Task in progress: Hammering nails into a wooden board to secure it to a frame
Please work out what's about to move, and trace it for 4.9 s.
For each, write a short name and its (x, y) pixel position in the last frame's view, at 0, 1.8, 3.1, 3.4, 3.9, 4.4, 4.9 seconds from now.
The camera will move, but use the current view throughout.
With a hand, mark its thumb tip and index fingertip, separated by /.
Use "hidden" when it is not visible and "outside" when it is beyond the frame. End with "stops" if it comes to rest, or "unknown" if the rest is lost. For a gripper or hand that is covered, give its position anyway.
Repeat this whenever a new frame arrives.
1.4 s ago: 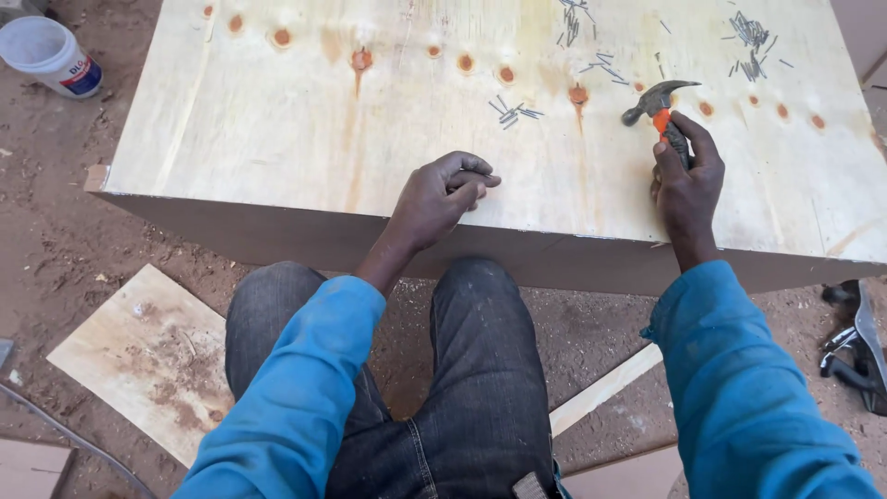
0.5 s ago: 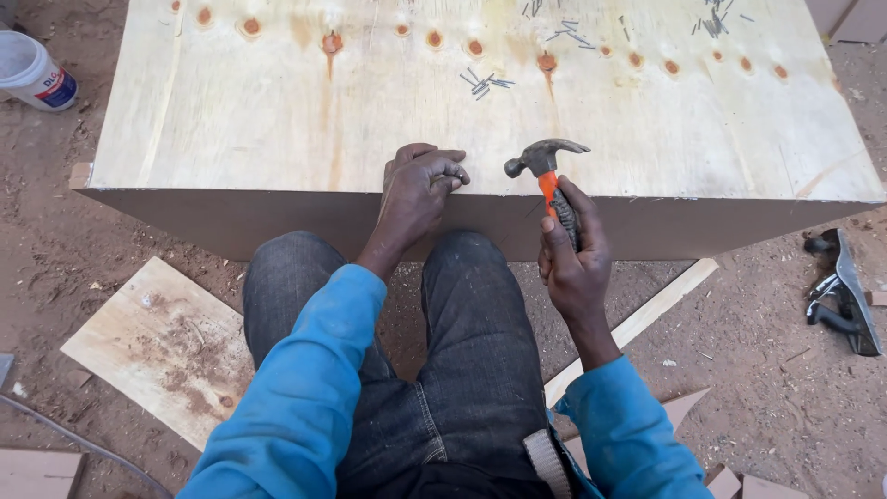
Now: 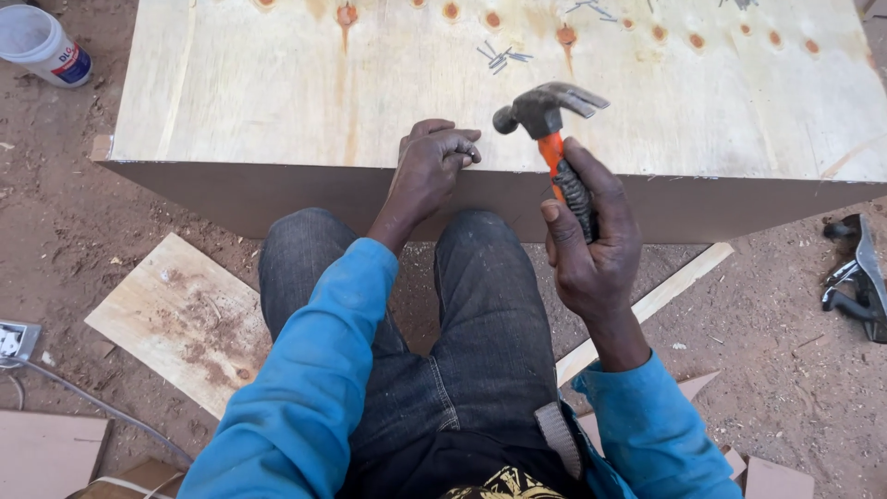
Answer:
claw hammer with orange and black handle: (553, 150) (521, 149) (518, 184) (513, 186) (505, 192) (475, 176) (440, 145)
small steel nail: hidden hidden hidden hidden (395, 136) (381, 150) (381, 151)
left hand: (470, 160)/(475, 161) (453, 191)/(462, 148) (494, 92)/(493, 79) (492, 67)/(492, 59) (388, 134)/(399, 129) (375, 153)/(386, 156) (376, 152)/(385, 155)
right hand: (555, 198)/(577, 142) (530, 223)/(529, 170) (506, 219)/(528, 185) (502, 223)/(524, 188) (496, 228)/(516, 192) (469, 220)/(487, 170) (435, 201)/(459, 142)

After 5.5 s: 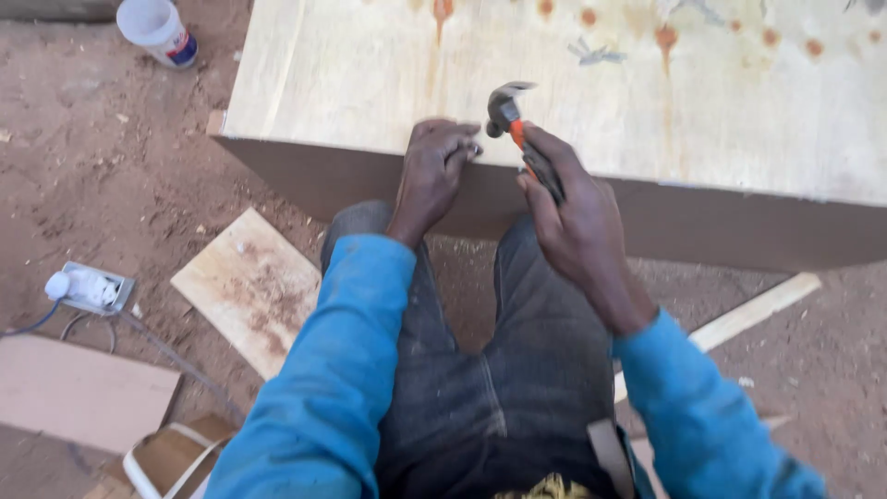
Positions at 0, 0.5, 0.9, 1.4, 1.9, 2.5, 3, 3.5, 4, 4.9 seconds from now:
claw hammer with orange and black handle: (520, 134) (533, 155) (500, 148) (551, 117) (704, 69) (692, 81) (670, 90) (518, 102) (469, 82) (463, 92)
small steel nail: hidden hidden hidden hidden (578, 45) (492, 80) (411, 114) (410, 117) (406, 122) hidden
left hand: (475, 150)/(478, 154) (449, 151)/(471, 126) (443, 153)/(467, 125) (455, 148)/(473, 117) (584, 55)/(581, 52) (435, 101)/(423, 92) (411, 116)/(415, 108) (409, 121)/(414, 122) (401, 123)/(410, 129) (410, 131)/(414, 119)
right hand: (520, 183)/(522, 130) (512, 196)/(534, 158) (501, 193)/(501, 145) (548, 159)/(549, 112) (693, 99)/(716, 64) (695, 109)/(692, 88) (666, 111)/(682, 81) (530, 145)/(540, 87) (468, 142)/(486, 69) (453, 150)/(480, 81)

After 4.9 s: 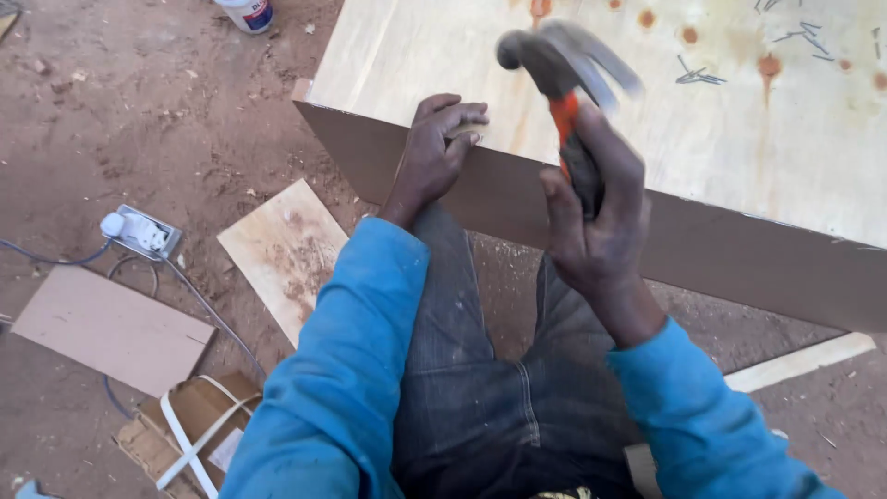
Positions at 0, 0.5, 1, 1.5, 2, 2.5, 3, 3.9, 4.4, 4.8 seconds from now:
claw hammer with orange and black handle: (567, 111) (508, 124) (504, 147) (803, 101) (776, 102) (785, 96) (783, 97) (525, 101) (514, 100) (521, 96)
small steel nail: hidden hidden hidden hidden hidden hidden (429, 91) (433, 114) stops
left hand: (480, 136)/(487, 124) (456, 129)/(481, 109) (453, 131)/(480, 107) (539, 120)/(552, 99) (674, 71)/(672, 77) (473, 68)/(490, 59) (425, 95)/(432, 93) (428, 117)/(435, 118) stops
right hand: (542, 167)/(589, 103) (508, 171)/(506, 119) (505, 195)/(508, 146) (785, 115)/(816, 97) (758, 122)/(782, 98) (770, 118)/(791, 91) (770, 117)/(793, 89) (517, 160)/(544, 94) (508, 160)/(533, 92) (515, 156)/(542, 89)

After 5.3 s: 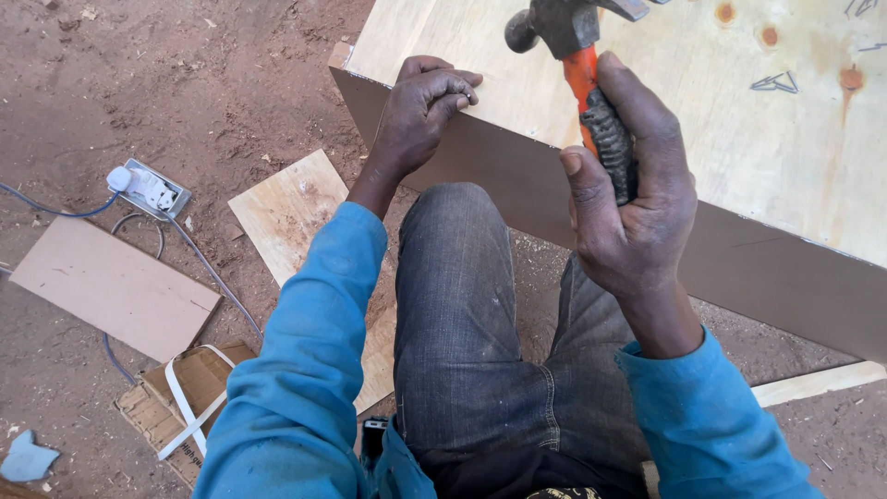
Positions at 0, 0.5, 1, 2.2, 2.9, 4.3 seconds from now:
claw hammer with orange and black handle: (585, 80) (547, 76) (517, 96) (607, 64) outside outside
left hand: (462, 100)/(472, 105) (464, 109)/(474, 106) (447, 92)/(466, 69) (421, 97)/(447, 64) (760, 93)/(757, 85) (590, 36)/(590, 30)
right hand: (563, 153)/(614, 73) (527, 143)/(569, 70) (507, 157)/(521, 103) (599, 125)/(621, 58) (877, 135)/outside (865, 126)/outside

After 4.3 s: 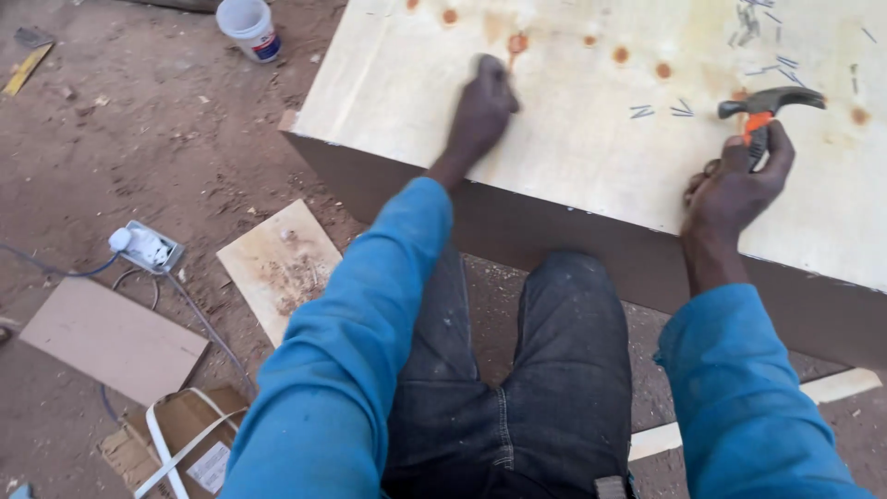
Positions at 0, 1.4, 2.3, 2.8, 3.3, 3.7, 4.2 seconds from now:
claw hammer with orange and black handle: (757, 123) (355, 104) (359, 111) (351, 99) (555, 110) outside outside
left hand: (505, 83)/(505, 79) (343, 136)/(345, 138) (328, 131)/(341, 102) (337, 134)/(355, 108) (322, 149)/(340, 116) (339, 139)/(346, 117) (485, 134)/(448, 89)
right hand: (738, 140)/(770, 116) (363, 158)/(370, 93) (365, 162)/(368, 115) (360, 151)/(356, 93) (548, 159)/(560, 110) outside outside

